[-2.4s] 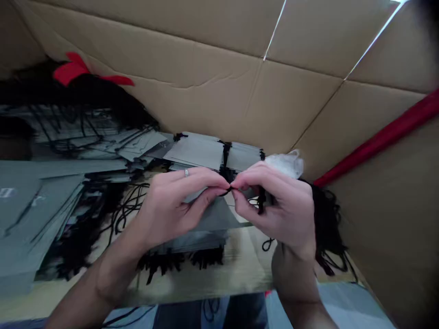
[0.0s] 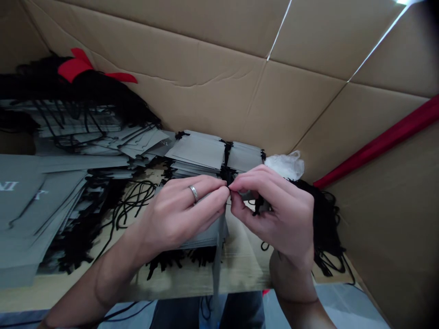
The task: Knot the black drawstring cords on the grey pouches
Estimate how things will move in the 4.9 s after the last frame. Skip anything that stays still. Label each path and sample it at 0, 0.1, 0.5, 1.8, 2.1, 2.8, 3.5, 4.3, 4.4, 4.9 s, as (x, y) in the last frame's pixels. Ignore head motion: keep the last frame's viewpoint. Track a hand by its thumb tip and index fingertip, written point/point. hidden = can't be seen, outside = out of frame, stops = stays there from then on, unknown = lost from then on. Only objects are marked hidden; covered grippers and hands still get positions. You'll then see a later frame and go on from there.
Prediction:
grey INTEX pouch with black drawstring: (219, 245) (228, 242) (210, 252) (216, 223) (210, 227) (197, 260) (217, 227) (221, 226) (224, 226) (232, 229)
grey pouch with black drawstring: hidden hidden (260, 195) (263, 218) (267, 230) (258, 232) (262, 212) (262, 204) stops
left hand: (223, 196)/(225, 202) (224, 197)/(227, 204) (226, 193)/(226, 194) (227, 192)/(230, 196) (224, 193)/(227, 202) (222, 208)/(215, 224) (221, 190)/(227, 197) (222, 184)/(226, 193) (224, 187)/(229, 192) (212, 191)/(233, 200)
right hand: (238, 191)/(230, 196) (238, 193)/(233, 199) (239, 190)/(239, 188) (240, 180)/(243, 183) (222, 208)/(228, 197) (219, 228)/(231, 207) (223, 207)/(230, 186) (239, 190)/(237, 192) (240, 189)/(239, 191) (238, 194)/(236, 194)

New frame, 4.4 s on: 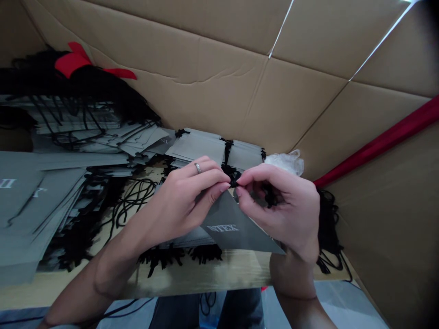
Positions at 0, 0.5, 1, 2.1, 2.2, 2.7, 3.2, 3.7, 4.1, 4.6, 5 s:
grey INTEX pouch with black drawstring: (226, 225) (234, 228) (246, 239) (211, 235) (212, 237) (220, 224) (216, 229) (212, 227) (219, 225) stops
grey pouch with black drawstring: (264, 203) (265, 203) (268, 195) (262, 225) (263, 224) (264, 207) (265, 218) (263, 208) (267, 203) (261, 202) (262, 202)
left hand: (226, 185)/(231, 190) (214, 190)/(235, 199) (223, 184)/(232, 191) (222, 197)/(224, 210) (225, 198)/(227, 208) (220, 193)/(226, 195) (231, 194)/(241, 185) (226, 193)/(235, 194) (227, 190)/(232, 194) (226, 194)/(232, 194) (228, 189)/(229, 192)
right hand: (242, 188)/(241, 190) (240, 192)/(238, 193) (235, 184)/(240, 184) (227, 210)/(242, 200) (226, 208)/(236, 196) (228, 201)/(240, 181) (231, 194)/(244, 180) (231, 193)/(233, 187) (228, 204)/(237, 185) (232, 195)/(232, 191) (232, 194)/(237, 194)

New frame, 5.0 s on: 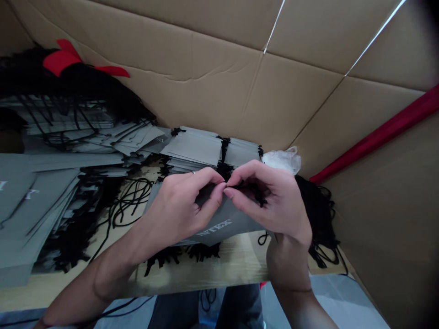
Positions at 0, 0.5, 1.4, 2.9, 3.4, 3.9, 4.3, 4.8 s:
grey INTEX pouch with black drawstring: (214, 221) (200, 236) (196, 240) (194, 250) (199, 240) (198, 243) (194, 252) (190, 255)
grey pouch with black drawstring: (255, 199) (262, 220) (260, 223) (259, 213) (254, 201) (265, 200) (260, 171) (260, 166)
left hand: (222, 187)/(223, 190) (218, 189)/(218, 209) (224, 200)/(220, 213) (224, 189)/(225, 186) (219, 180)/(219, 174) (217, 177)/(217, 170) (221, 180)/(221, 174) (220, 187)/(224, 181)
right hand: (225, 192)/(230, 191) (223, 198)/(228, 195) (219, 218)/(232, 203) (228, 188)/(233, 186) (250, 179)/(232, 177) (255, 175)/(232, 165) (240, 182)/(237, 196) (235, 183)/(234, 197)

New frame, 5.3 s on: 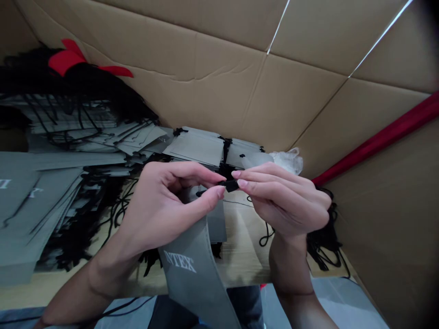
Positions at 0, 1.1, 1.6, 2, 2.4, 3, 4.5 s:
grey INTEX pouch with black drawstring: (192, 259) (193, 259) (215, 228) (215, 229) (214, 232) (224, 228) (211, 240)
grey pouch with black drawstring: (262, 166) (263, 165) (255, 199) (256, 201) (252, 213) stops
left hand: (223, 190)/(228, 187) (224, 187)/(227, 185) (225, 188)/(228, 181) (227, 187)/(233, 182) (227, 187)/(231, 187) (233, 186)/(230, 184) (231, 189)/(233, 186)
right hand: (243, 180)/(239, 194) (248, 182)/(244, 201) (234, 183)/(237, 178) (235, 184)/(235, 185) (232, 180)/(234, 184) (226, 188)/(238, 170) (235, 175)/(239, 173)

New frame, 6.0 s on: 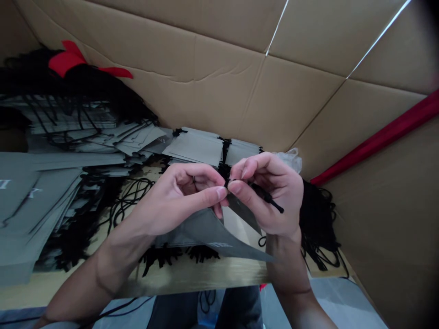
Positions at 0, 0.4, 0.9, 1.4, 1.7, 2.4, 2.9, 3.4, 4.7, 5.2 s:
grey INTEX pouch with black drawstring: (209, 234) (218, 245) (219, 227) (216, 227) (217, 224) (208, 225) (211, 226) (228, 242) (227, 247) (227, 247)
grey pouch with black drawstring: (250, 208) (256, 208) (257, 198) (260, 196) (259, 198) (254, 202) (256, 204) (258, 223) (261, 207) (259, 205)
left hand: (241, 198)/(230, 194) (244, 197)/(233, 199) (237, 191)/(223, 175) (236, 189)/(232, 176) (228, 180)/(234, 176) (209, 188)/(225, 194) (203, 194)/(230, 198) (217, 191)/(229, 196) (217, 203)/(221, 204) (220, 200)/(221, 204)
right hand: (222, 193)/(241, 183) (228, 191)/(228, 175) (230, 185)/(236, 182) (229, 182)/(232, 183) (235, 180)/(230, 183) (230, 193)/(228, 193) (231, 199)/(231, 197) (231, 198)/(231, 193) (235, 194)/(229, 200) (234, 195)/(230, 200)

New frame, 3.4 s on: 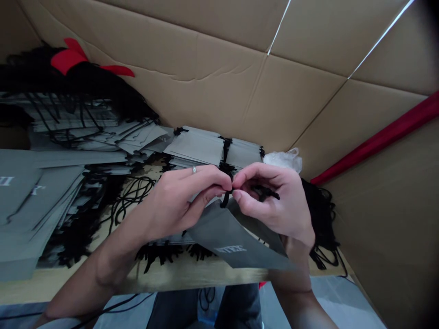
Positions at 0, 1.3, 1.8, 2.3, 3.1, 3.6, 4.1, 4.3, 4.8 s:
grey INTEX pouch with black drawstring: (230, 239) (228, 244) (228, 244) (228, 240) (229, 244) (240, 230) (209, 237) (207, 237) (198, 261)
grey pouch with black drawstring: (259, 221) (262, 205) (260, 204) (257, 197) (255, 197) (262, 193) (260, 199) (263, 209) (263, 227)
left hand: (219, 189)/(230, 195) (218, 201)/(222, 202) (221, 198)/(223, 203) (220, 193)/(223, 194) (217, 193)/(221, 199) (229, 192)/(226, 187) (234, 193)/(230, 208) (231, 197)/(231, 211) (234, 210)/(215, 230)
right hand: (232, 197)/(232, 191) (236, 192)/(231, 198) (236, 193)/(232, 199) (232, 188)/(227, 188) (229, 194)/(226, 193) (236, 187)/(234, 184) (228, 203)/(231, 176) (227, 206)/(232, 195) (228, 221)/(235, 209)

